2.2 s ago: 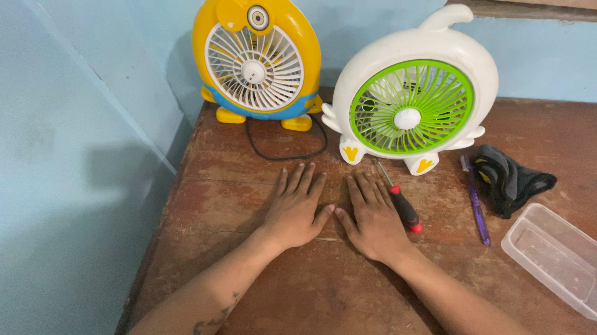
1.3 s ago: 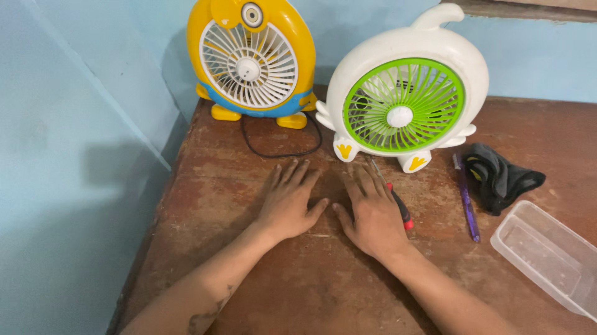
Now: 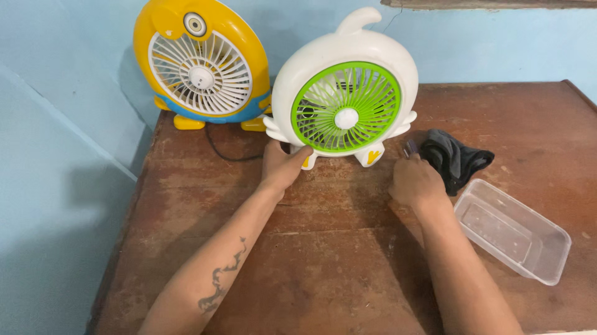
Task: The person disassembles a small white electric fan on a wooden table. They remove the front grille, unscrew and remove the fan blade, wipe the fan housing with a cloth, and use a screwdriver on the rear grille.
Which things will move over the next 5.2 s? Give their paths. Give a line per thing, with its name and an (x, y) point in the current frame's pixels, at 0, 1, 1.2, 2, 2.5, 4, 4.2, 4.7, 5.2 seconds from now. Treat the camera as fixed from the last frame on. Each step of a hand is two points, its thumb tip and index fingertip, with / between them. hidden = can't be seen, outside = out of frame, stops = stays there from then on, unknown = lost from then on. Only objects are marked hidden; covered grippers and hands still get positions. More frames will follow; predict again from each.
white bird-shaped fan: (343, 98) (316, 142) (311, 142) (315, 137) (314, 136) (324, 133) (319, 135) (315, 137) (306, 136)
green round fan grille: (346, 109) (314, 159) (309, 159) (312, 152) (304, 147) (340, 147) (334, 147) (328, 148) (319, 147)
small white round cap: (346, 118) (312, 172) (309, 172) (308, 163) (297, 156) (350, 150) (346, 152) (338, 155) (328, 157)
red and black screwdriver: (408, 158) (381, 209) stops
left hand: (311, 149)/(302, 137) (265, 183)/(212, 155) (314, 191)/(304, 167) (325, 166)/(299, 173) (313, 163)/(290, 157) (307, 178)/(283, 113) (302, 176)/(279, 110) (294, 171)/(268, 108) (282, 168)/(255, 103)
right hand: (397, 182)/(403, 171) (370, 147)/(396, 111) (367, 147)/(392, 116) (369, 144)/(394, 123) (355, 150)/(386, 140) (346, 149)/(363, 155) (340, 152)/(359, 147) (339, 162)/(350, 142) (332, 165)/(343, 144)

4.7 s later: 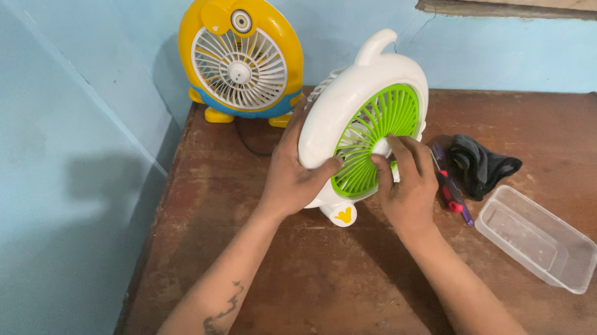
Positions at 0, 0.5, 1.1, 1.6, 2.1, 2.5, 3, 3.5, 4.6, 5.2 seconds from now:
white bird-shaped fan: (364, 130) (358, 128) (363, 132) (340, 139) (329, 134) (335, 131) (331, 128) (336, 124) (345, 126) (346, 125)
green round fan grille: (376, 140) (370, 139) (370, 146) (337, 156) (322, 150) (328, 142) (320, 141) (321, 136) (335, 140) (336, 138)
small white round cap: (382, 149) (375, 149) (370, 157) (334, 168) (322, 163) (323, 151) (312, 147) (316, 144) (328, 149) (329, 149)
left hand: (337, 162)/(316, 101) (325, 158)/(304, 96) (319, 165)/(308, 98) (280, 156)/(255, 83) (331, 172)/(320, 152) (328, 164)/(318, 144) (324, 150)/(301, 141) (312, 129)/(306, 151) (338, 156)/(315, 144) (339, 159)/(313, 150)
right hand: (377, 157)/(391, 138) (371, 159)/(386, 140) (365, 167)/(378, 147) (396, 154)/(458, 121) (385, 158)/(401, 129) (383, 162)/(406, 139) (364, 163)/(400, 137) (358, 163)/(399, 137) (383, 159)/(413, 130) (385, 159)/(416, 129)

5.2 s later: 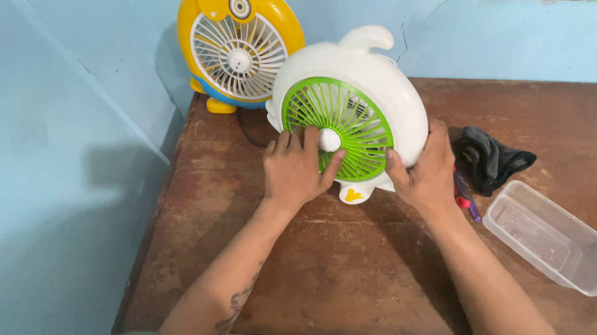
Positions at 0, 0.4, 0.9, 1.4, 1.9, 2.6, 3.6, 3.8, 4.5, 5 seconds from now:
small white round cap: (329, 140) (326, 139) (325, 137) (327, 140) (320, 135) (318, 133) (326, 136) stops
left hand: (339, 150)/(313, 141) (338, 145)/(314, 146) (335, 140)/(314, 139) (336, 148)/(313, 138) (330, 135)/(313, 144) (329, 128)/(317, 146) (336, 146)/(316, 124) (336, 141)/(313, 125) (331, 150)/(318, 126) (336, 136)/(313, 140)
right hand: (387, 150)/(420, 119) (384, 151)/(414, 119) (381, 151)/(408, 118) (383, 150)/(411, 119) (382, 150)/(408, 120) (380, 153)/(409, 119) stops

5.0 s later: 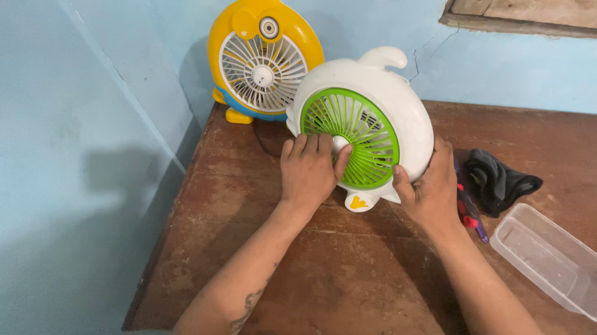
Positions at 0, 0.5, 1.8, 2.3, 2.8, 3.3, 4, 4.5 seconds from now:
small white round cap: (340, 145) (343, 148) (336, 142) (336, 148) (422, 196) (531, 229) (527, 245) (527, 245)
left hand: (351, 146)/(328, 148) (342, 161)/(343, 137) (337, 163)/(346, 144) (347, 163)/(333, 138) (421, 210)/(425, 178) (516, 234)/(524, 220) (568, 297)/(576, 283) (491, 239)/(492, 201)
right hand: (397, 169)/(427, 134) (399, 169)/(429, 134) (398, 168)/(429, 134) (395, 169)/(429, 135) (426, 200)/(433, 186) (530, 235)/(544, 224) (470, 216)/(500, 194) (397, 192)/(432, 155)

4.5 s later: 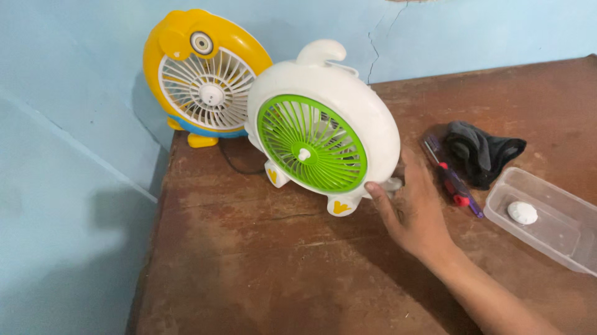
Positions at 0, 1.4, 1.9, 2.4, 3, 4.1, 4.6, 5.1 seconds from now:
white bird-shaped fan: (323, 128) (350, 121) (343, 118) stops
green round fan grille: (311, 143) (352, 138) (344, 132) (342, 140) stops
left hand: (455, 231)/(453, 187) (296, 156)/(273, 128) (297, 167)/(295, 134) (335, 159)/(293, 142) (334, 160)/(289, 148) (331, 159)/(285, 149) (333, 161)/(287, 160) (334, 160)/(288, 144)
right hand: (370, 186)/(397, 141) (365, 155)/(390, 125) (379, 157)/(387, 126) (371, 161)/(382, 135) (371, 157)/(385, 127) (369, 156)/(384, 139) (375, 157)/(389, 144) (374, 161)/(387, 147)

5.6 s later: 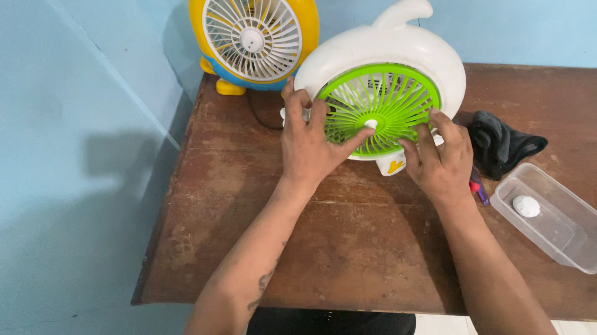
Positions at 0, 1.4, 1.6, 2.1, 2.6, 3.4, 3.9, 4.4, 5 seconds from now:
white bird-shaped fan: (379, 94) (363, 97) (363, 97) (363, 97) (363, 97) (363, 97) (378, 93) (376, 93) (385, 104)
green round fan grille: (377, 111) outside outside outside outside outside outside outside hidden
red and black screwdriver: (474, 181) (474, 181) (474, 181) (474, 181) (474, 181) (464, 164) (508, 175) (426, 182) (391, 188)
clear plastic container: (548, 217) (548, 217) (548, 217) (588, 204) stops
left hand: (370, 128)/(324, 105) (482, 216)/(491, 184) (540, 255)/(551, 219) outside/(583, 201) (591, 260)/(590, 207) (354, 154)/(347, 128) (327, 135)/(299, 97) (347, 132)/(351, 108) (351, 137)/(353, 123)
right hand: (404, 137)/(420, 125) outside outside outside outside (451, 184)/(477, 167) (533, 194)/(546, 184) (405, 174)/(448, 182) (367, 185)/(395, 183)

